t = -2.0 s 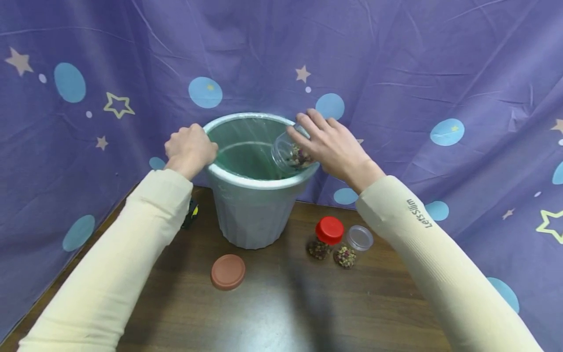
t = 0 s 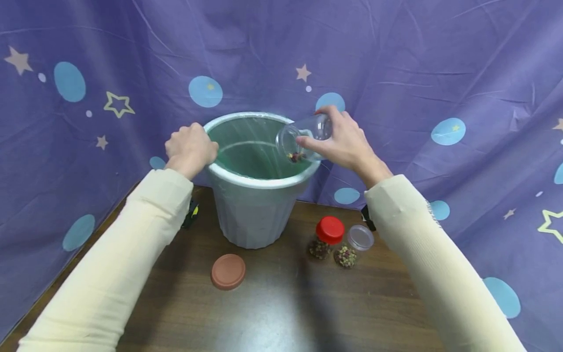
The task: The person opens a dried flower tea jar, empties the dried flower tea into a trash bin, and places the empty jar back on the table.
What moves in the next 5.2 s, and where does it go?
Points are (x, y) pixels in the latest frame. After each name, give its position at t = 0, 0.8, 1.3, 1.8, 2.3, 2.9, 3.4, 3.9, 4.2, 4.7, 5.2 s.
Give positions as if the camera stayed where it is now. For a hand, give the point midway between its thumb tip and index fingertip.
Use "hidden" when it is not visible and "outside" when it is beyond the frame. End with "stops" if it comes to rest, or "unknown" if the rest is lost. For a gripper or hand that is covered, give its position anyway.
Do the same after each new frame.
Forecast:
large clear plastic jar: (304, 138) (298, 142) (294, 145) (290, 148) (288, 147) (292, 147) (279, 154) (278, 149) (287, 142) (296, 141) (299, 139)
right hand: (301, 124) (294, 120) (281, 128) (276, 135) (272, 132) (277, 129) (259, 150) (259, 143) (270, 126) (283, 123) (292, 124)

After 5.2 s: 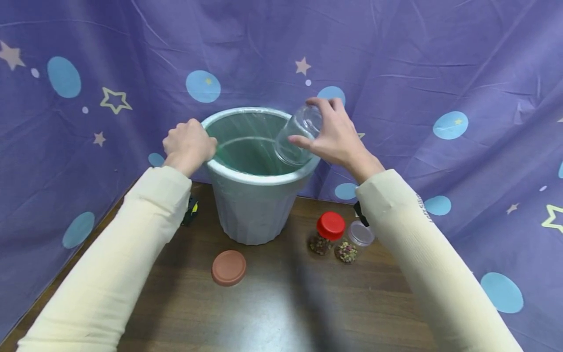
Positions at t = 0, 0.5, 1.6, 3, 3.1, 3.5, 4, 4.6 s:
large clear plastic jar: (299, 135) (306, 135) (324, 140) (361, 152) (366, 155) (377, 163) (383, 172) (374, 188)
right hand: (292, 119) (308, 125) (324, 138) (352, 150) (356, 153) (368, 157) (373, 163) (367, 178)

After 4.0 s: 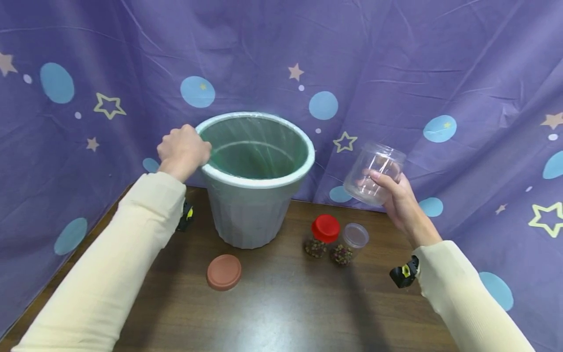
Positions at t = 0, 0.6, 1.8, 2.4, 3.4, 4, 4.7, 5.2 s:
large clear plastic jar: (375, 174) (367, 190) (348, 235) (337, 253) (326, 270) (323, 272) (329, 276) (333, 278)
right hand: (365, 166) (360, 180) (340, 225) (330, 245) (317, 264) (314, 266) (320, 271) (325, 273)

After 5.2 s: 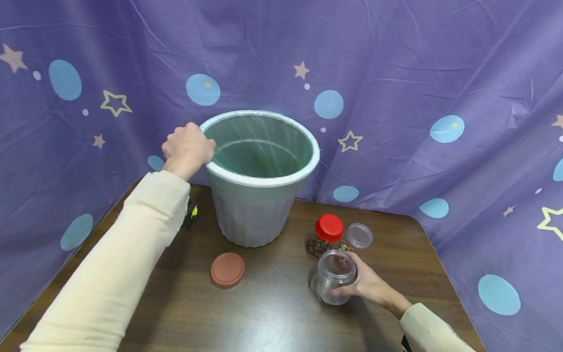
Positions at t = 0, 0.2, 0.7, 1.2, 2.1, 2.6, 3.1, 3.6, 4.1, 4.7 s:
right hand: (328, 273) (330, 274) (333, 278) (336, 280) stops

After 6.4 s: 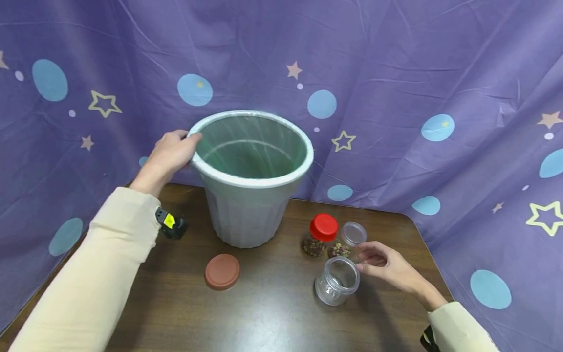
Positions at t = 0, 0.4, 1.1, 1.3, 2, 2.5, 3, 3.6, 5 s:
left hand: (190, 132) (186, 131) (178, 148) (175, 147) (187, 206) (205, 242) (234, 249) (254, 251) (263, 250)
right hand: (353, 258) (353, 244) (352, 223) (352, 219) (338, 215) (329, 218) (322, 217) (312, 222) (310, 236)

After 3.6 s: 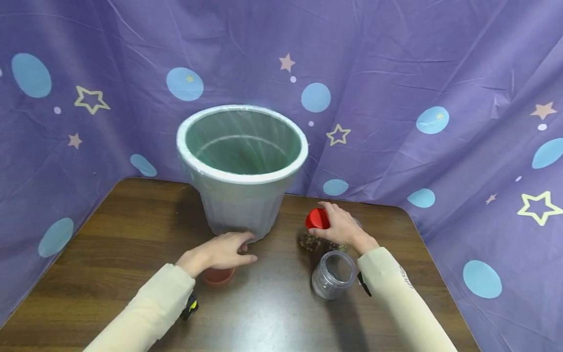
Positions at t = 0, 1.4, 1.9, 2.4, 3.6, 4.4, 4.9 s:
red-lidded jar of dried flowers: (315, 230) (305, 234) (306, 233) (304, 232) (298, 235) (289, 241) (287, 240)
left hand: (250, 248) (258, 246) (256, 245) (254, 242) (274, 234) stops
right hand: (308, 217) (306, 231) (305, 231) (301, 228) (294, 235) (284, 243) (282, 245)

